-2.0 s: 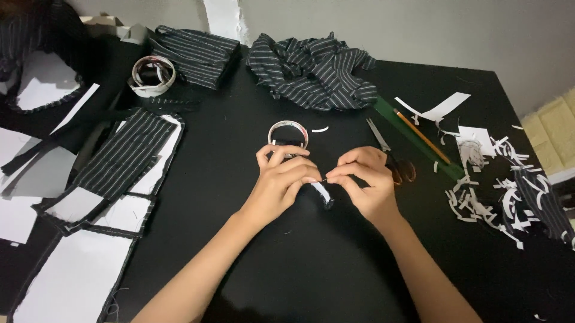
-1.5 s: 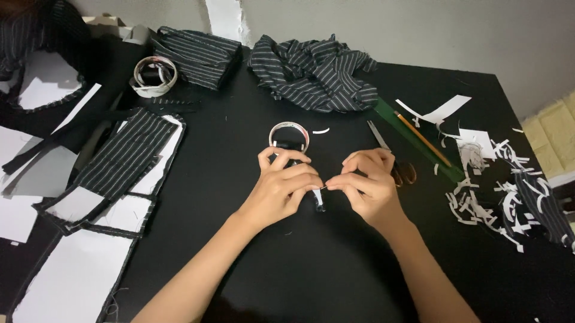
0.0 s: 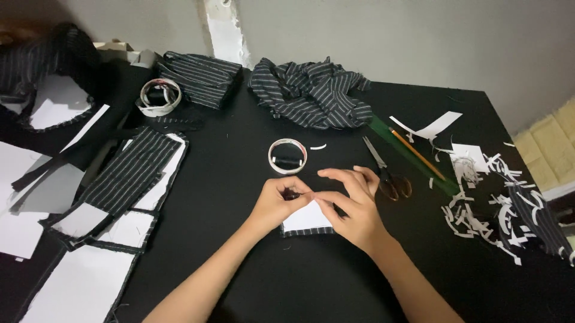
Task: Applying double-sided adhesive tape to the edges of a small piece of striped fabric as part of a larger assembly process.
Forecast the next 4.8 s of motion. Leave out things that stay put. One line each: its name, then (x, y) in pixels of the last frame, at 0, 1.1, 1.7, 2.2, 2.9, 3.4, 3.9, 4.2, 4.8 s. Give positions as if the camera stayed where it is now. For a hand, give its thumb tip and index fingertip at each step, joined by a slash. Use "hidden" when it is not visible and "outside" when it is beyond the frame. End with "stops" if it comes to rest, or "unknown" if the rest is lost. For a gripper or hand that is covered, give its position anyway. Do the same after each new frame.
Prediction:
small striped fabric piece with white backing: (307, 216) (304, 196) (307, 200) (310, 185) (312, 193) (312, 193) (314, 195) (316, 198) (318, 203)
sewing needle with black thread: hidden (311, 185) (314, 183) (314, 180) (313, 175) (318, 178) (323, 180) (326, 182) (321, 194)
left hand: (314, 196)/(313, 194) (308, 178)/(304, 170) (312, 183)/(309, 177) (313, 187)/(312, 181) (307, 183)/(307, 176) (309, 185)/(310, 181) (308, 186)/(315, 185) (312, 187)/(318, 188) (316, 190)/(323, 195)
right hand: (317, 194)/(315, 196) (314, 192)/(313, 187) (318, 190)/(314, 184) (321, 187)/(317, 185) (337, 172)/(328, 177) (399, 154)/(393, 163) (443, 151)/(444, 147) (334, 176)/(334, 177) (331, 184)/(327, 191)

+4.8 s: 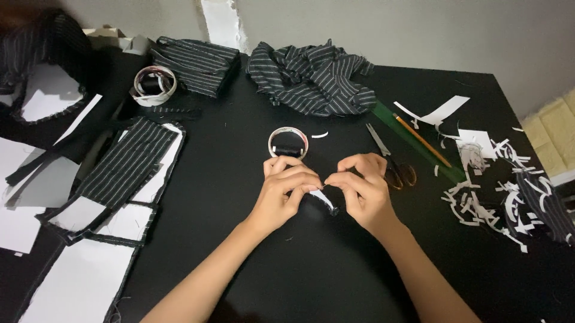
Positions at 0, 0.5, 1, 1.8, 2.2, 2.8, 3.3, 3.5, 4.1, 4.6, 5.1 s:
small striped fabric piece with white backing: (320, 196) (321, 199) (318, 211) (318, 218) (314, 202) (289, 168) (293, 170) (307, 183) (310, 189) (315, 176) (308, 174)
sewing needle with black thread: (323, 186) (325, 187) (326, 189) (327, 194) hidden hidden hidden hidden (315, 174) (314, 170) (312, 167)
left hand: (318, 182)/(325, 187) (321, 186)/(327, 191) (322, 194)/(323, 194) (325, 201)/(326, 197) (314, 183)/(315, 183) (276, 158)/(279, 155) (288, 156)/(289, 152) (309, 171)/(307, 163) (315, 177)/(312, 168) (317, 181)/(319, 176) (307, 172)/(308, 168)
right hand: (333, 176)/(329, 182) (334, 176)/(328, 186) (332, 181)/(327, 191) (328, 187)/(327, 185) (330, 174)/(326, 161) (372, 152)/(370, 158) (383, 146)/(379, 143) (322, 182)/(320, 174) (321, 179)/(317, 175) (322, 183)/(316, 179) (321, 178)/(317, 188)

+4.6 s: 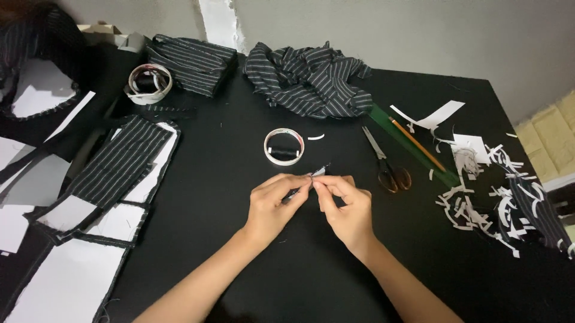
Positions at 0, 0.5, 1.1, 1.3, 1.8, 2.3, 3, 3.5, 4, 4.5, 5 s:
small striped fabric piece with white backing: (311, 179) (304, 176) (312, 186) (314, 196) (303, 184) (312, 190) (314, 195) (311, 200) (310, 212) (316, 213) (313, 205)
sewing needle with black thread: (310, 173) (308, 170) (313, 171) (319, 183) hidden hidden (317, 186) (315, 190) hidden hidden hidden
left hand: (313, 184)/(315, 179) (303, 174)/(304, 170) (306, 176)/(309, 175) (312, 186)/(315, 184) (295, 168)/(301, 173) (306, 177)/(313, 181) (310, 181)/(317, 186) (312, 184)/(317, 189) (314, 191)/(315, 188) (317, 192)/(319, 187) (313, 186)/(313, 184)
right hand: (317, 185)/(312, 182) (317, 181)/(313, 191) (346, 164)/(336, 167) (328, 178)/(327, 178) (478, 166)/(488, 164) (361, 156)/(359, 158) (330, 172)/(321, 181) (329, 177)/(321, 189) (326, 180)/(321, 189) (324, 182)/(323, 172) (328, 174)/(322, 164)

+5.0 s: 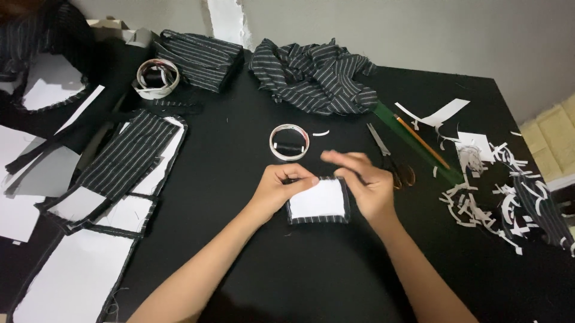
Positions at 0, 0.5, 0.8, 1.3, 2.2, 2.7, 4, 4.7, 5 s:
small striped fabric piece with white backing: (318, 201) (304, 185) (264, 152) (306, 179) (317, 174) (315, 176) (321, 185) (315, 184) (316, 188)
left hand: (319, 182)/(319, 180) (302, 173)/(302, 167) (248, 144)/(252, 143) (307, 164)/(303, 155) (317, 179)/(321, 177) (316, 178)/(318, 170) (317, 175)/(317, 178) (311, 171)/(315, 175) (313, 172)/(319, 178)
right hand: (334, 170)/(328, 160) (332, 173)/(328, 175) (460, 140)/(463, 132) (320, 178)/(321, 174) (324, 179)/(321, 179) (327, 175)/(319, 180) (402, 142)/(401, 145) (384, 143)/(381, 145) (325, 177)/(325, 173)

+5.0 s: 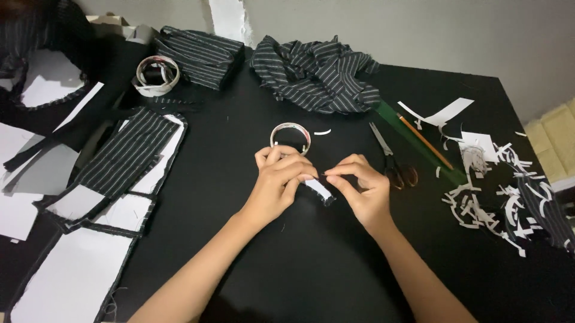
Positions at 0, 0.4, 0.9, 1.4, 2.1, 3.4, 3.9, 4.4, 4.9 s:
small striped fabric piece with white backing: (316, 188) (319, 192) (316, 197) (322, 205) (321, 215) (302, 158) (310, 178) (313, 178) (318, 173)
left hand: (313, 172)/(319, 178) (315, 175)/(321, 181) (316, 179)/(320, 187) (324, 185)/(324, 186) (326, 194)/(326, 196) (287, 151)/(291, 152) (314, 169)/(310, 160) (317, 174)/(313, 166) (318, 177)/(322, 174)
right hand: (326, 177)/(325, 173) (326, 177)/(325, 177) (324, 182)/(327, 185) (327, 181)/(325, 181) (328, 189)/(323, 179) (452, 141)/(454, 141) (322, 180)/(320, 173) stops

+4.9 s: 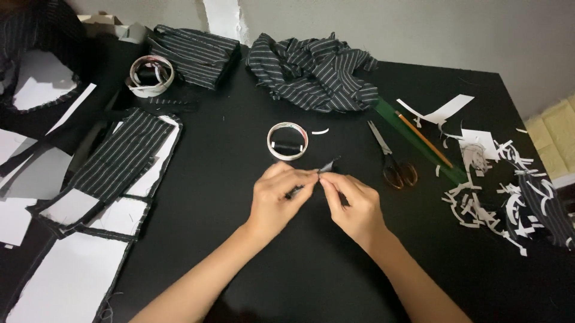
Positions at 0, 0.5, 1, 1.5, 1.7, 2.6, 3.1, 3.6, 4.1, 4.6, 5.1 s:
small striped fabric piece with white backing: (315, 175) (311, 175) (321, 172) (325, 197) (312, 178) (326, 191) (330, 195) (331, 196) (331, 196) (330, 196) (321, 200)
sewing needle with black thread: (315, 169) (315, 170) (312, 166) hidden hidden hidden (329, 183) (328, 184) (329, 183) (326, 184) hidden
left hand: (316, 178)/(319, 176) (312, 174)/(311, 170) (310, 170)/(312, 169) (321, 182)/(323, 185) (304, 167)/(306, 168) (315, 177)/(318, 181) (315, 178)/(324, 182) (318, 179)/(326, 183) (317, 179)/(325, 183) (316, 178)/(324, 184) (316, 179)/(320, 185)
right hand: (323, 180)/(317, 178) (324, 180)/(322, 187) (355, 155)/(343, 167) (353, 165)/(347, 169) (437, 141)/(431, 145) (336, 170)/(337, 166) (338, 171)/(332, 177) (346, 168)/(335, 180) (347, 167)/(336, 179) (344, 169)/(331, 180) (331, 175)/(323, 186)

